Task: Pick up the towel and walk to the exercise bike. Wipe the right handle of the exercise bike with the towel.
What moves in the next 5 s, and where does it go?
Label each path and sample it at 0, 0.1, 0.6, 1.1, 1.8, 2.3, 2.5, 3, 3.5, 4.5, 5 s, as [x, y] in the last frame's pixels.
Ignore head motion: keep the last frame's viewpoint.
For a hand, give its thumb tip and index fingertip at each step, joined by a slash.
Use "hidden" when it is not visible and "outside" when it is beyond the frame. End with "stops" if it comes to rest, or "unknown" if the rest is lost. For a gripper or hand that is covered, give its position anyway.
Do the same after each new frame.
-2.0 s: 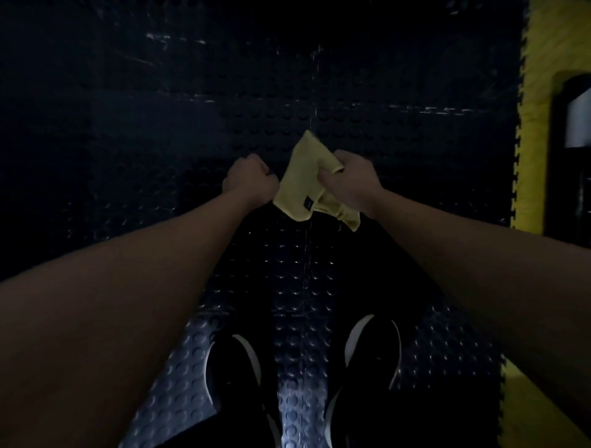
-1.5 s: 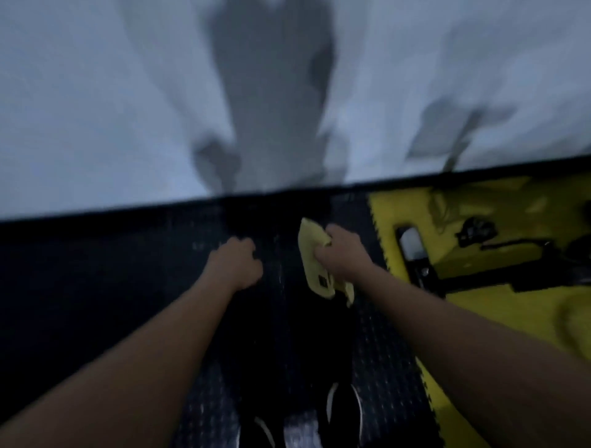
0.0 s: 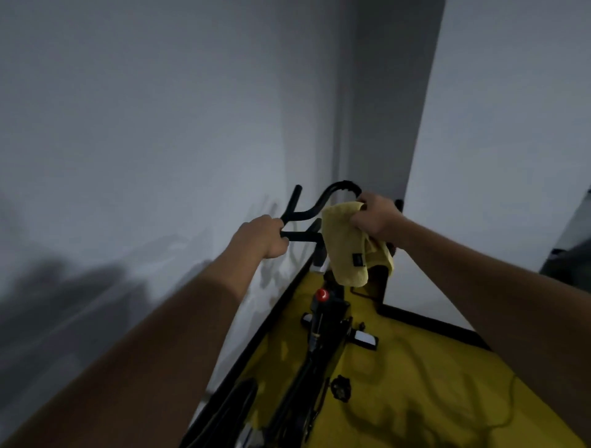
yellow towel: [349, 242] [364, 238] [381, 220] [386, 218] [367, 191] [356, 192] [356, 192] [351, 189] [361, 200] [361, 207] [360, 208]
left hand: [287, 237]/[281, 222] [305, 231]/[300, 216] [343, 208]/[335, 200] [346, 209]/[339, 203] [345, 191]/[337, 187] [341, 180]/[337, 181] [341, 180]/[340, 185] [340, 185]/[341, 182] [339, 191]/[338, 188] [339, 190]/[334, 190] [335, 192]/[330, 194]
right hand: [355, 216]/[354, 203] [371, 213]/[369, 204] [385, 200]/[384, 193] [392, 202]/[390, 197] [373, 179]/[371, 175] [363, 182]/[364, 173] [364, 180]/[367, 179] [352, 185]/[359, 186] [356, 207]/[365, 211] [355, 209]/[366, 209] [353, 187]/[360, 194]

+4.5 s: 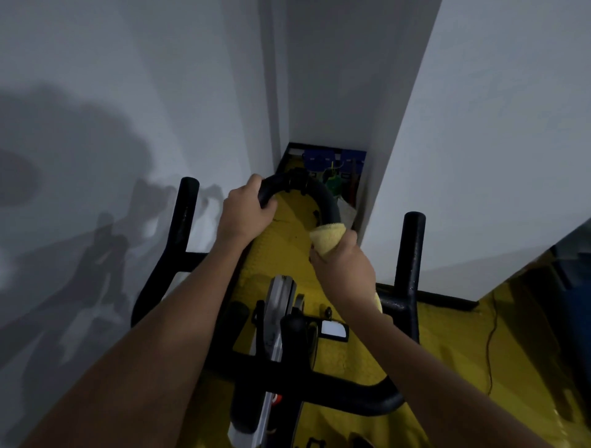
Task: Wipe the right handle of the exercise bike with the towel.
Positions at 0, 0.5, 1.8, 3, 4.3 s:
yellow towel: [328, 239] [326, 245] [317, 230] [318, 241] [334, 260]
left hand: [272, 195]/[263, 193] [266, 199]/[253, 206] stops
right hand: [315, 247]/[339, 240] [305, 198]/[321, 203] [312, 168]/[321, 187] [312, 184]/[321, 207] [317, 264]/[341, 260]

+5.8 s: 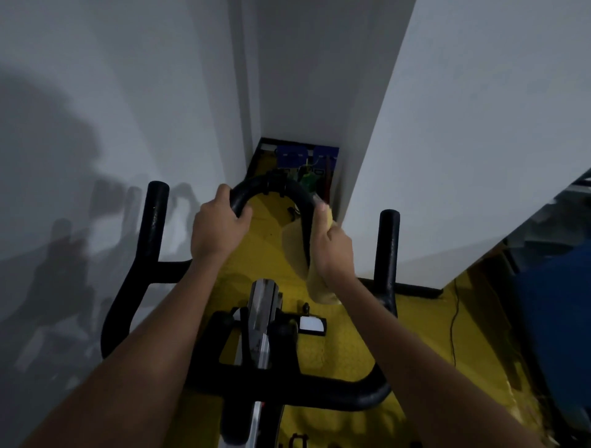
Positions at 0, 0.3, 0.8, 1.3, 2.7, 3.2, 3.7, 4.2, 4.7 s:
yellow towel: [316, 254] [340, 276] [315, 237] [329, 268] [347, 294] [305, 211] [349, 275] [402, 223] [393, 233]
left hand: [246, 202]/[233, 206] [250, 203]/[236, 206] [246, 201]/[233, 206] [251, 203]/[237, 207] [249, 202]/[236, 206] [249, 201]/[235, 205] [252, 209]/[240, 195] [326, 222]/[287, 212] [327, 225]/[312, 216]
right hand: [321, 206]/[309, 237] [329, 276]/[346, 292] [325, 179]/[308, 202] [318, 271]/[334, 276] [322, 258]/[329, 265] [296, 200]/[311, 211] [332, 268]/[337, 273] [417, 200]/[417, 197] [377, 243]/[403, 236]

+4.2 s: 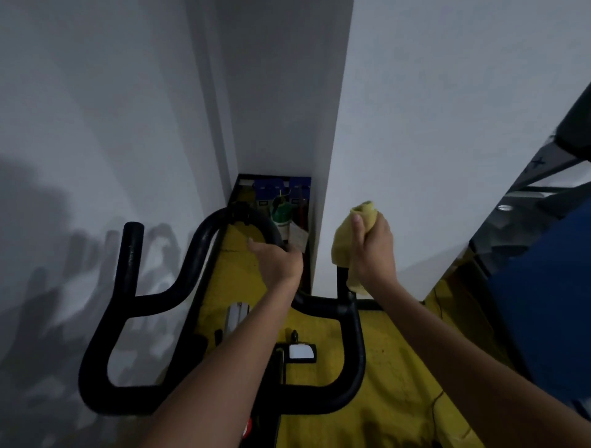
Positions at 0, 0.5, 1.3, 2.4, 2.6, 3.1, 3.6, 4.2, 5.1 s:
yellow towel: [351, 236] [349, 247] [362, 260] [367, 275] [360, 263] [367, 345] [353, 264] [355, 321] [316, 293]
left hand: [289, 243]/[255, 237] [290, 245]/[277, 238] [292, 245]/[279, 240] [291, 247]/[280, 243] [291, 245]/[280, 242] [292, 249]/[280, 244] [295, 265]/[264, 239] [297, 266]/[273, 235] [260, 323]/[251, 310]
right hand: [357, 215]/[361, 214] [337, 257]/[359, 249] [363, 233]/[365, 239] [374, 235]/[363, 251] [352, 265]/[352, 278] [354, 339]/[355, 344] [341, 278]/[363, 265] [349, 339]/[361, 315] [317, 302]/[315, 282]

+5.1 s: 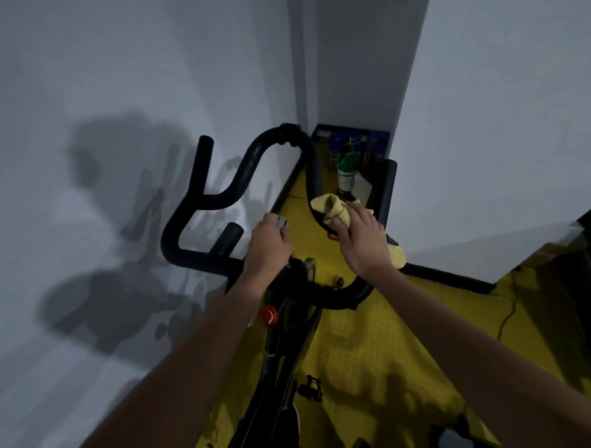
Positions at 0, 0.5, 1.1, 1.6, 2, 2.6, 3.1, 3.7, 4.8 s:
yellow towel: [338, 212] [357, 258] [351, 304] [333, 295] [345, 284] [368, 254] [357, 269] [339, 292] [341, 283]
left hand: [283, 226]/[280, 217] [281, 227]/[280, 242] [279, 225]/[278, 231] [280, 227]/[281, 242] [280, 227]/[277, 234] [280, 226]/[279, 242] [279, 227]/[280, 239] [280, 225]/[282, 224] [281, 225]/[279, 231]
right hand: [336, 218]/[341, 204] [353, 271]/[352, 255] [301, 263]/[298, 278] [341, 285]/[344, 295] [349, 269]/[348, 270] [385, 227]/[383, 226] [324, 294]/[326, 271] [345, 269]/[343, 269] [337, 260]/[350, 275]

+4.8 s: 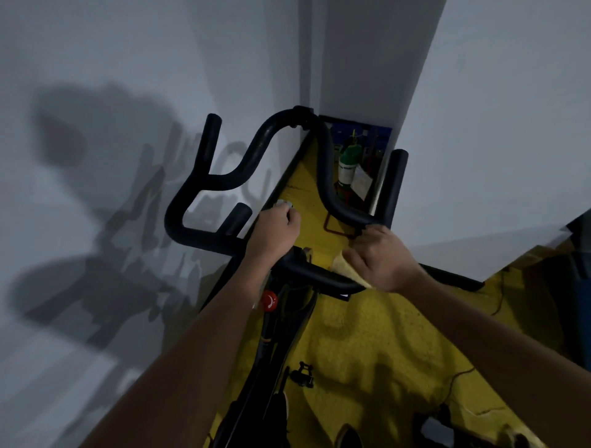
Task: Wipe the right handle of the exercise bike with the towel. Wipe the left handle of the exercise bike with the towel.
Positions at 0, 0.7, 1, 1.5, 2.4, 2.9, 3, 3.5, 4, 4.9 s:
yellow towel: [348, 269] [302, 233] [262, 204] [205, 180] [187, 137] [200, 132] [202, 137] [190, 140] [198, 130] [220, 144]
left hand: [292, 208]/[288, 215] [267, 192]/[273, 200] [258, 157]/[263, 176] [191, 142]/[189, 149] [139, 88]/[140, 97] [182, 100]/[182, 97] [189, 116]/[185, 109] [172, 106]/[167, 124] [194, 84]/[190, 99] [226, 110]/[220, 131]
right hand: [346, 246]/[357, 262] [326, 193]/[312, 199] [272, 168]/[261, 167] [213, 167]/[222, 165] [234, 120]/[228, 119] [202, 71]/[186, 107] [185, 83]/[187, 110] [215, 125]/[215, 113] [233, 147]/[251, 156] [242, 140]/[256, 145]

